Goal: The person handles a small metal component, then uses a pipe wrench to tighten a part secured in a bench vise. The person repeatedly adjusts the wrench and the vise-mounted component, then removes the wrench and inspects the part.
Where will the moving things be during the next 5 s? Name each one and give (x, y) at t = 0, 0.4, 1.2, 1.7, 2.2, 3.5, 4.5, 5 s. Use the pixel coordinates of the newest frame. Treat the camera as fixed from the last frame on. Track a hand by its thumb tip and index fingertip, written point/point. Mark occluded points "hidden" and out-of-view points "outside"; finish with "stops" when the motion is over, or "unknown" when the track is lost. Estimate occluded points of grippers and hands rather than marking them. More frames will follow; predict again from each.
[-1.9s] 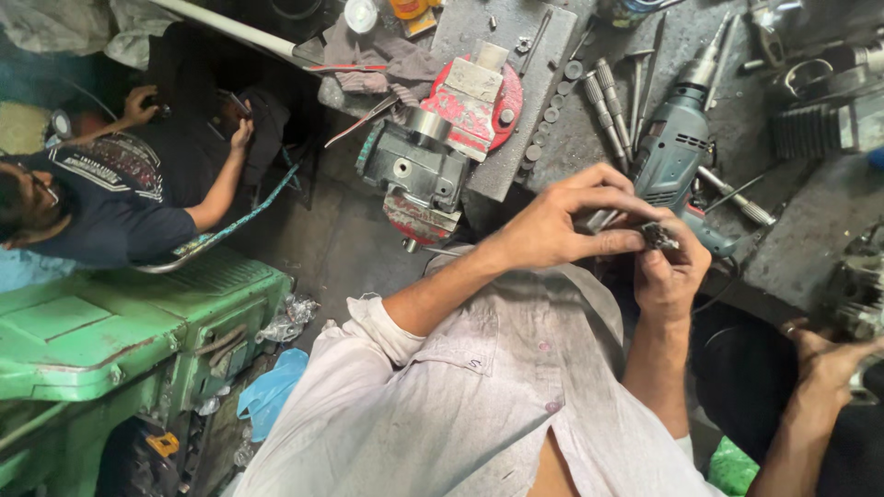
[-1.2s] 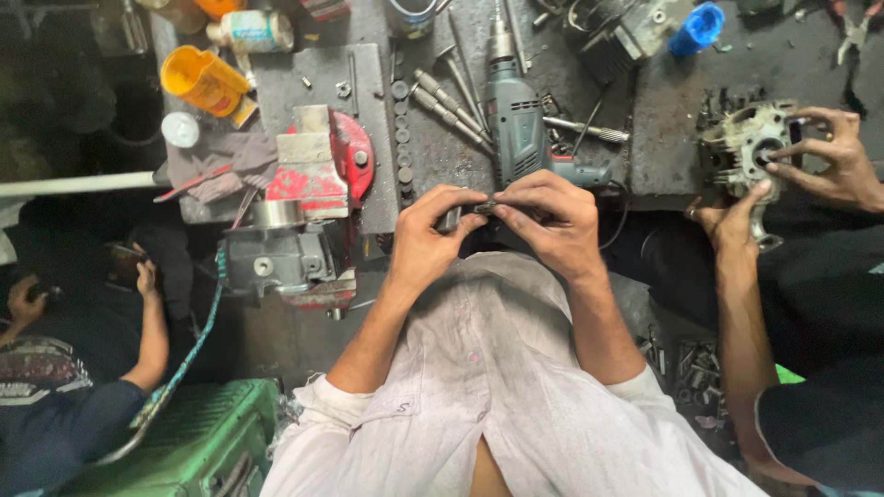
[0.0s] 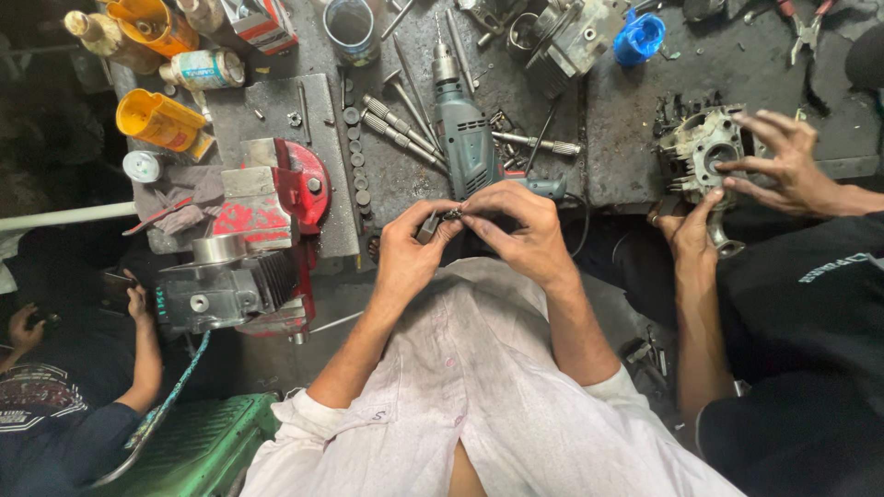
small dark metal drill bit case: (434, 224) (450, 207) (450, 223) (418, 227) (410, 230) (386, 228) stops
thin steel drill bit: hidden hidden hidden hidden hidden (445, 204) (407, 227) hidden
left hand: (461, 223)/(455, 204) (478, 205)/(474, 186) (477, 220)/(471, 204) (443, 222)/(436, 210) (434, 228)/(430, 214) (412, 228)/(409, 213) (413, 231)/(406, 209) (410, 235)/(399, 207)
right hand: (472, 221)/(473, 209) (485, 202)/(491, 188) (478, 216)/(487, 204) (454, 217)/(456, 199) (445, 221)/(442, 199) (471, 191)/(469, 189) (421, 228)/(429, 227) (407, 228)/(407, 226)

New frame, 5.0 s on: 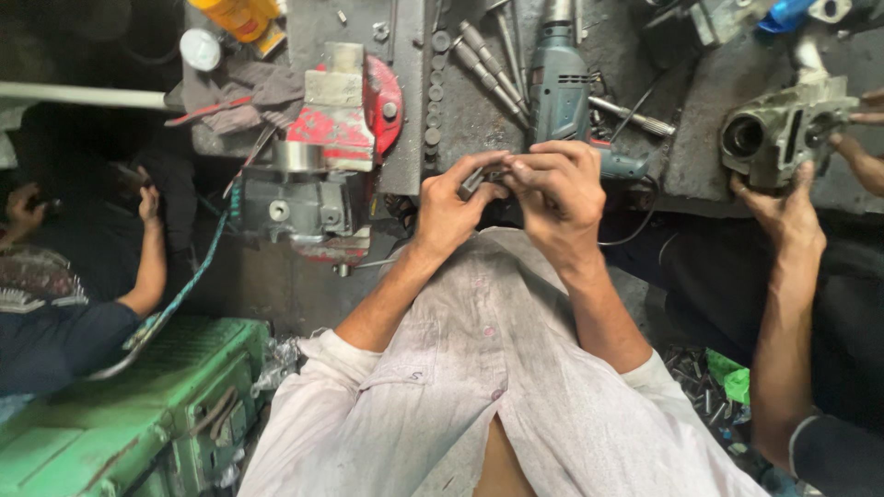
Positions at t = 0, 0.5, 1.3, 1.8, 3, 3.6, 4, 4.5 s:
small dark metal drill bit case: (478, 179) (487, 196) hidden hidden (488, 195) (491, 217) (471, 265) (473, 284)
left hand: (502, 185)/(500, 151) (501, 203)/(504, 181) (494, 253)/(507, 234) (486, 258)/(495, 250) (505, 201)/(510, 181) (503, 227)/(510, 209) (478, 279)/(485, 259) (467, 294)/(480, 281)
right hand: (513, 175)/(521, 171) (518, 188)/(523, 163) (510, 193)/(496, 218) (505, 191)/(499, 230) (526, 202)/(533, 188) (519, 231)/(527, 217) (484, 278)/(501, 271) (475, 299)/(490, 301)

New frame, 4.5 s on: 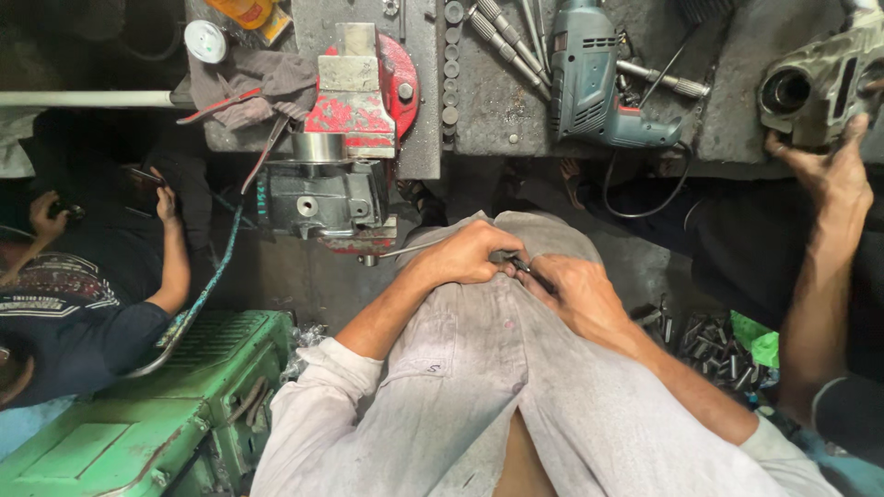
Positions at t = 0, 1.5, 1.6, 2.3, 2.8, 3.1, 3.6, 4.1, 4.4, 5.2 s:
small dark metal drill bit case: (517, 264) (518, 166) (518, 164) (493, 163) (517, 174) (520, 174) (515, 158) outside outside outside
thin steel drill bit: hidden hidden hidden hidden hidden hidden hidden hidden (371, 287) (509, 164)
left hand: (510, 274)/(523, 261) (539, 171)/(544, 152) (538, 167)/(542, 143) (414, 118)/(440, 50) (468, 128)/(502, 70) (474, 130)/(505, 69) (525, 158)/(528, 88) (443, 291)/(447, 263) (352, 324)/(356, 305) (512, 184)/(513, 162)
right hand: (520, 279)/(535, 280) (530, 183)/(537, 166) (533, 177)/(538, 164) (530, 190)/(524, 191) (526, 191)/(516, 192) (527, 189)/(520, 186) (513, 185)/(514, 160) (411, 23)/outside outside (517, 164)/(512, 154)

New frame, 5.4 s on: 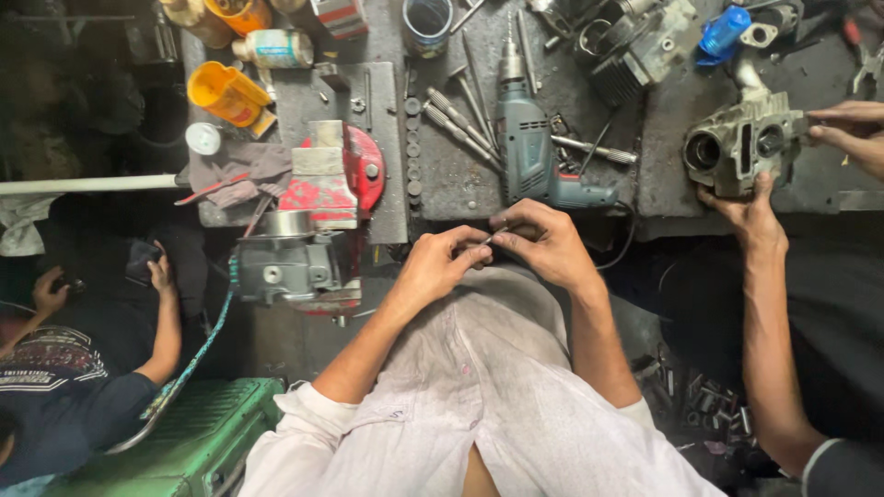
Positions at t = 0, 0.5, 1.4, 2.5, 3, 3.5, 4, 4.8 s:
thin steel drill bit: (490, 237) (503, 228) (433, 390) (284, 377) (143, 256) hidden hidden outside
left hand: (484, 249)/(485, 237) (498, 239)/(501, 235) (427, 388)/(435, 378) (290, 394)/(294, 383) (146, 276)/(184, 259) (144, 162)/(183, 169) (166, 161)/(189, 170) outside
right hand: (499, 239)/(498, 226) (556, 198)/(550, 139) (440, 391)/(429, 388) (355, 354)/(367, 351) (466, 254)/(438, 252) (404, 251)/(395, 235) (306, 305)/(336, 264) outside

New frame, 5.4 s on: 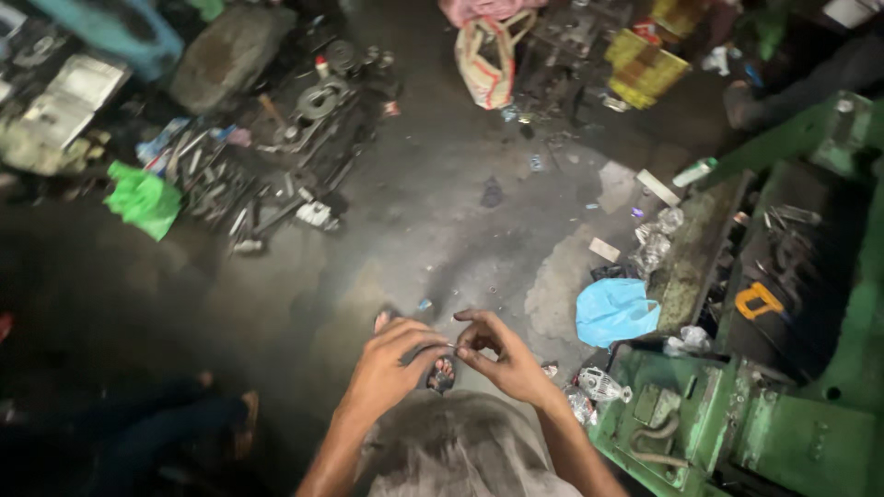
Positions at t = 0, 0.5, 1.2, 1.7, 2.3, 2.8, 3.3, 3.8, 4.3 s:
thin steel drill bit: (442, 347) (465, 151) (656, 16) outside hidden hidden hidden hidden hidden
left hand: (438, 350)/(436, 337) (464, 155)/(464, 147) (663, 20)/(669, 24) outside (629, 5)/(624, 14) (679, 45)/(674, 59) (778, 54)/(777, 67) (777, 64)/(776, 76) (741, 42)/(736, 51)
right hand: (461, 353)/(459, 316) (507, 173)/(507, 154) (617, 240)/(614, 250) (703, 92)/(698, 104) outside outside outside outside/(646, 4) outside

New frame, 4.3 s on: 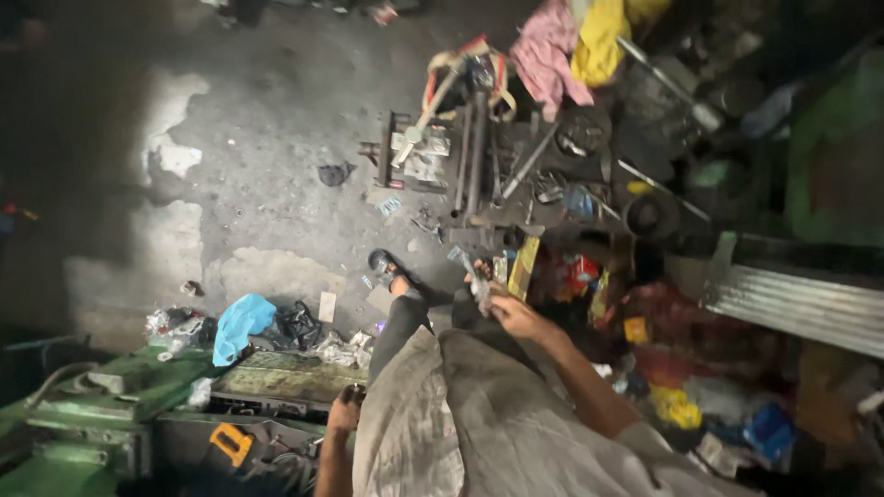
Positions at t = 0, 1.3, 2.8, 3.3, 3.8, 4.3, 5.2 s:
thin steel drill bit: hidden (80, 281) hidden outside outside outside hidden
steel vernier caliper: (475, 282) (94, 240) outside outside outside outside outside
left hand: (366, 363)/(375, 364) (80, 288)/(91, 282) outside outside outside outside outside
right hand: (486, 307)/(478, 304) (84, 249)/(92, 237) outside outside outside outside outside

